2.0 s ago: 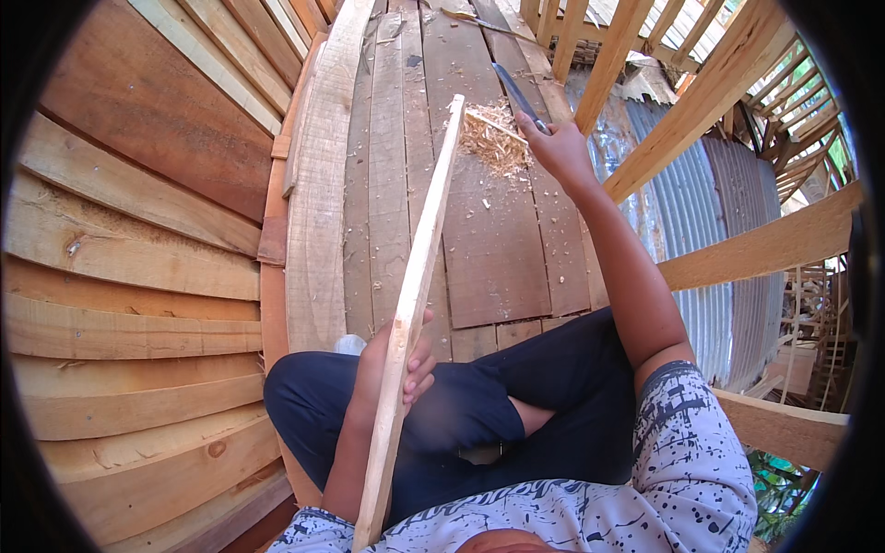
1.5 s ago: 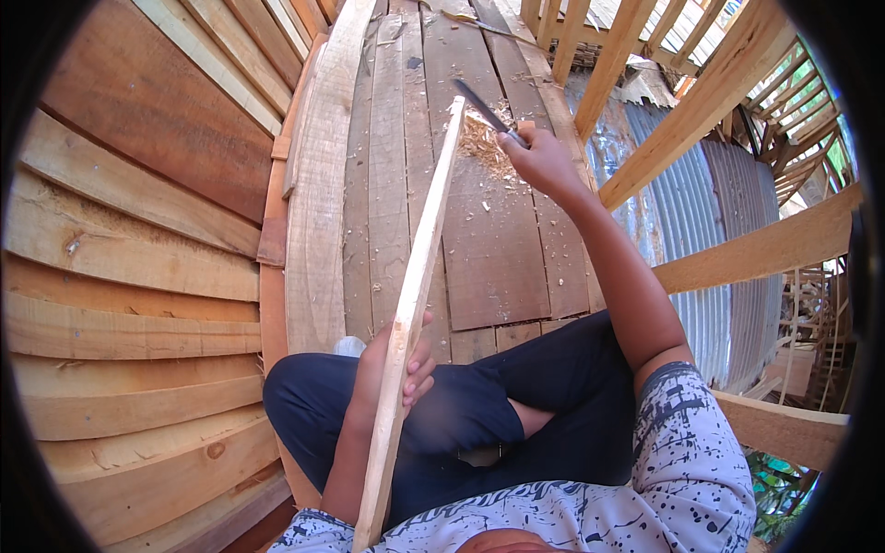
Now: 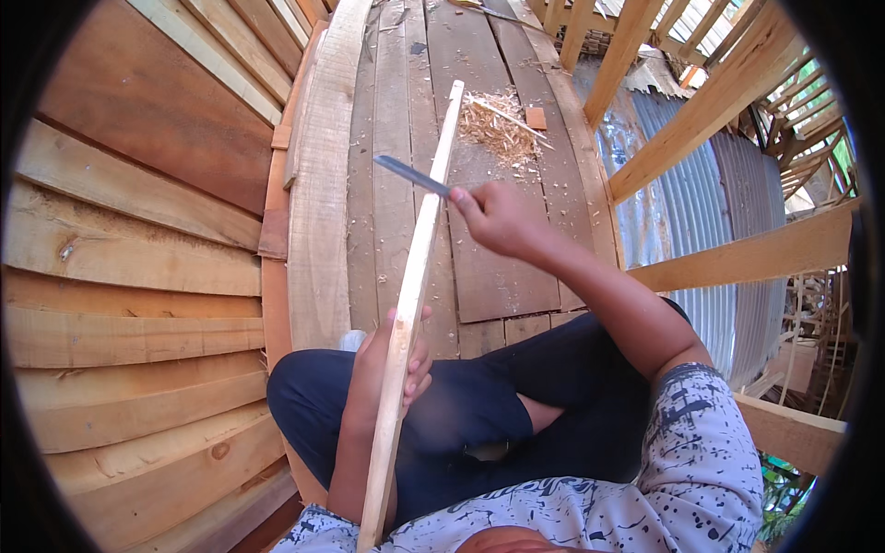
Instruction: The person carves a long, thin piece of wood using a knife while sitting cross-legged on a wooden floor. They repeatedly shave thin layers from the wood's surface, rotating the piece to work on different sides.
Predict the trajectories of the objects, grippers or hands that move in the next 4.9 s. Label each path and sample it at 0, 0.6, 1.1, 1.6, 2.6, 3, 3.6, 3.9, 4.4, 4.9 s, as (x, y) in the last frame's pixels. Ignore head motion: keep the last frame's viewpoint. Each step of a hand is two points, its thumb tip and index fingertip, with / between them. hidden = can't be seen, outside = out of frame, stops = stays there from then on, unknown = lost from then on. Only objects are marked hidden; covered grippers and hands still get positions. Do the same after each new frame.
long thin wooden stick: (411, 297) (410, 301) (403, 299) (427, 312) (440, 320) (424, 302) (379, 283) (254, 200) hidden hidden
carving knife: (431, 185) (449, 164) (449, 161) (472, 167) (473, 192) (439, 199) (495, 151) (506, 151) (504, 159) (512, 157)
left hand: (392, 308)/(432, 310) (390, 309)/(430, 308) (384, 309)/(426, 304) (407, 305)/(433, 327) (429, 312)/(443, 332) (404, 307)/(430, 324) (383, 306)/(401, 268) (310, 112)/(318, 112) unknown
right hand: (460, 186)/(481, 224) (454, 189)/(476, 229) (454, 185)/(471, 222) (478, 191)/(499, 224) (489, 191)/(509, 224) (465, 210)/(486, 244) (509, 158)/(524, 195) (521, 159)/(531, 193) stops

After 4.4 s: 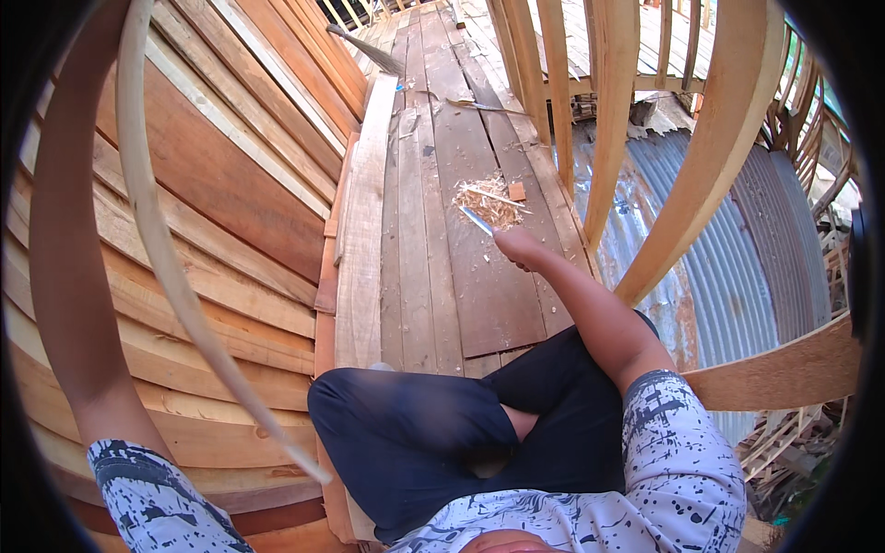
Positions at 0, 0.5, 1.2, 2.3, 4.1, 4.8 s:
long thin wooden stick: (141, 194) (221, 163) (323, 141) (214, 170) (381, 261) (413, 274)
carving knife: (484, 227) (492, 224) (442, 306) (490, 244) (506, 166) (517, 172)
right hand: (494, 229)/(507, 251) (496, 230)/(509, 252) (461, 309)/(448, 309) (511, 255)/(508, 248) (475, 174)/(467, 187) (498, 192)/(505, 202)

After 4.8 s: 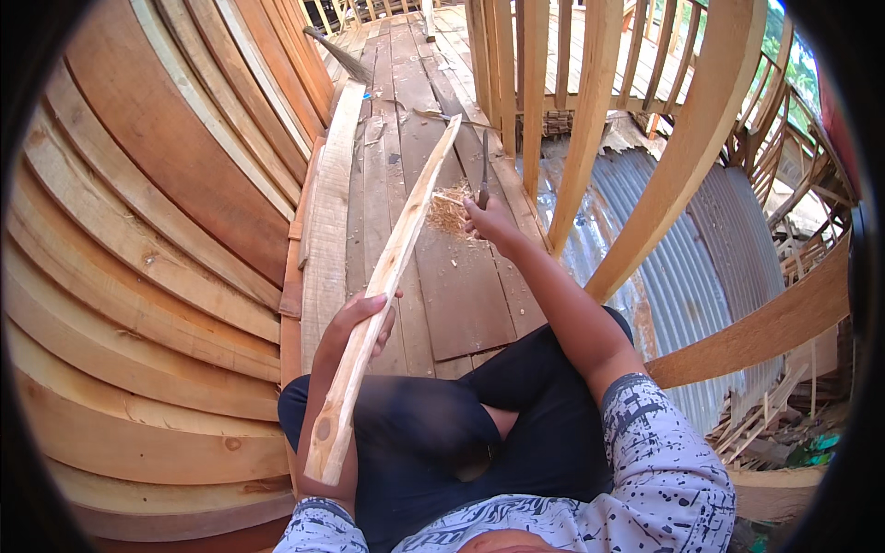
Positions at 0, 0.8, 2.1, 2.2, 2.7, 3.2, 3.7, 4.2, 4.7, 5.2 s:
long thin wooden stick: (389, 272) (384, 275) (399, 279) (393, 282) (393, 280) (399, 282) (393, 287) (386, 289) (384, 291) (366, 292)
carving knife: (484, 180) (429, 232) (417, 260) (405, 287) (419, 262) (431, 234) (415, 264) (406, 289) (403, 279) (383, 325)
left hand: (383, 293)/(400, 297) (364, 305)/(393, 311) (381, 313)/(403, 339) (380, 314)/(402, 341) (378, 316)/(405, 347) (381, 316)/(408, 350) (382, 320)/(407, 342) (379, 320)/(404, 342) (381, 322)/(404, 345) (362, 314)/(379, 331)
right hand: (465, 199)/(470, 209) (441, 254)/(448, 243) (431, 245)/(449, 268) (428, 256)/(450, 277) (430, 251)/(449, 273) (436, 231)/(456, 252) (426, 247)/(451, 265) (423, 254)/(447, 269) (420, 246)/(444, 265) (402, 264)/(426, 284)

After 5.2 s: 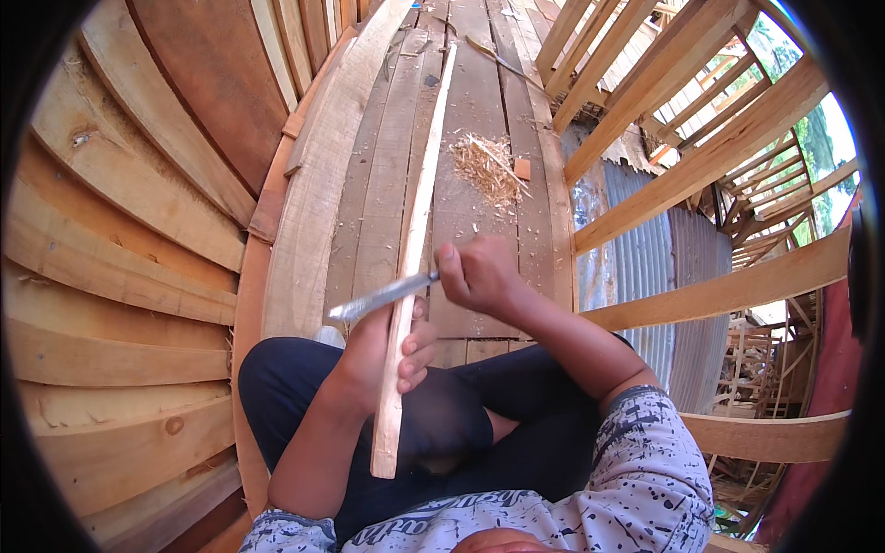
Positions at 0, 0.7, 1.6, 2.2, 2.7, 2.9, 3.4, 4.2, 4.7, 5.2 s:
long thin wooden stick: (412, 253) (427, 250) (437, 251) (435, 252) (429, 247) (427, 250) (426, 251) (431, 247) stops
carving knife: (401, 289) (426, 230) (453, 185) (469, 179) (440, 198) (442, 206) (430, 216) (431, 244) (421, 271) (429, 259)
left hand: (395, 280)/(420, 314) (413, 303)/(423, 328) (417, 298)/(433, 332) (408, 302)/(428, 334) (407, 298)/(416, 324) (409, 299)/(418, 325) (403, 293)/(423, 329) (424, 292)/(435, 324) (421, 297)/(423, 329) (425, 301)/(422, 332)
right hand: (454, 223)/(468, 254) (467, 208)/(477, 240) (483, 188)/(490, 219) (487, 181)/(488, 211) (459, 206)/(468, 239) (467, 204)/(478, 236) (469, 201)/(482, 231) (476, 208)/(496, 236) (462, 218)/(482, 243) (467, 213)/(482, 237)

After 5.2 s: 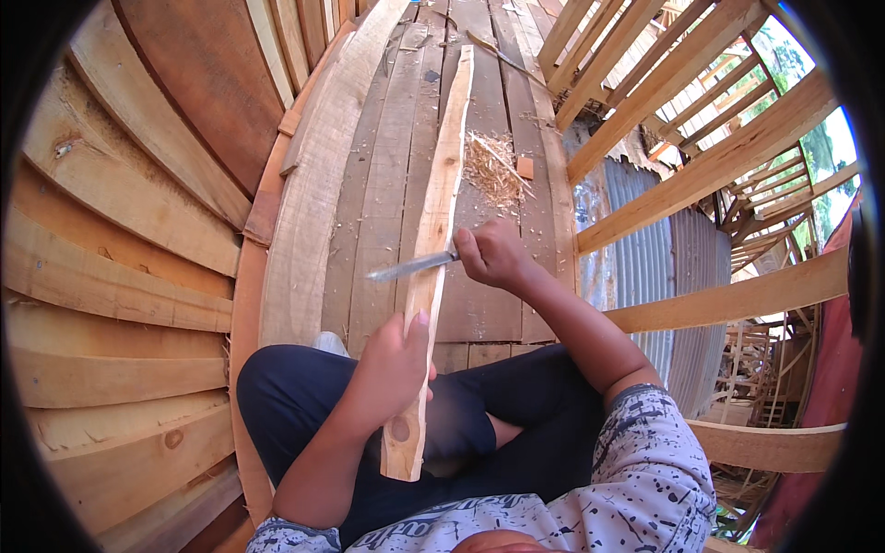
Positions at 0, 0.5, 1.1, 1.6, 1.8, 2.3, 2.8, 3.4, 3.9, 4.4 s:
long thin wooden stick: (431, 252) (429, 254) (423, 253) (423, 254) (423, 253) (413, 257) (446, 260) (461, 252) stops
carving knife: (429, 263) (433, 237) (417, 257) (431, 242) (428, 254) (438, 230) (448, 222) (470, 218) (448, 245) (477, 197)
left hand: (426, 310)/(423, 340) (416, 306)/(429, 339) (400, 293)/(426, 331) (404, 297)/(427, 334) (402, 297)/(427, 336) (386, 292)/(413, 335) (405, 286)/(430, 338) (419, 283)/(436, 324) (402, 286)/(421, 326) (411, 292)/(430, 335)
right hand: (467, 215)/(483, 240) (466, 219)/(474, 251) (458, 224)/(473, 255) (471, 197)/(475, 231) (470, 199)/(473, 233) (465, 208)/(470, 239) (483, 214)/(492, 250) (496, 208)/(502, 240) (475, 235)/(486, 265) (497, 204)/(506, 239)

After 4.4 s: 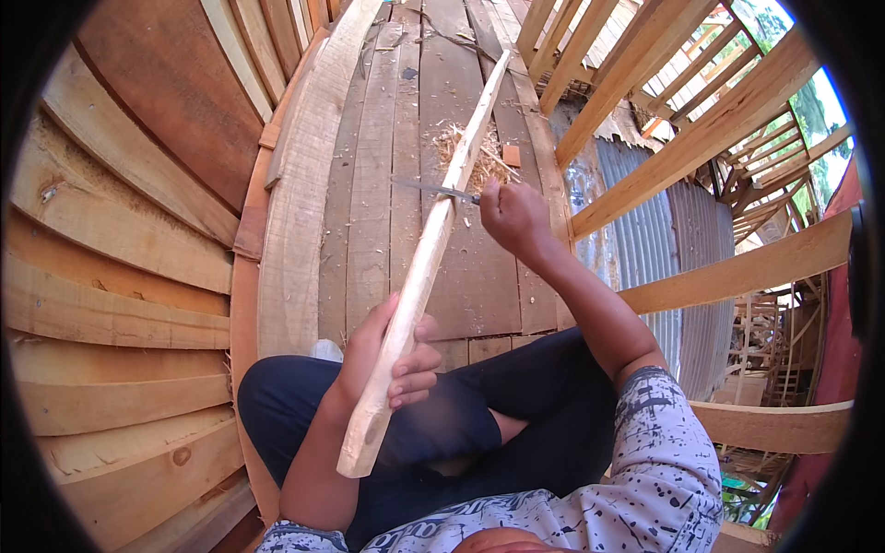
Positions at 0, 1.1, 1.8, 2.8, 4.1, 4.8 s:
long thin wooden stick: (430, 252) (436, 258) (445, 259) (459, 239) (447, 235) (478, 248)
carving knife: (452, 192) (472, 168) (509, 167) (494, 165) (497, 170) (514, 206)
left hand: (392, 294)/(413, 336) (396, 299)/(416, 342) (408, 302)/(427, 348) (439, 297)/(441, 326) (430, 295)/(439, 319) (474, 345)/(434, 270)
right hand: (473, 197)/(487, 231) (487, 169)/(496, 202) (522, 161)/(525, 193) (514, 168)/(521, 194) (525, 156)/(525, 186) (479, 249)/(482, 249)

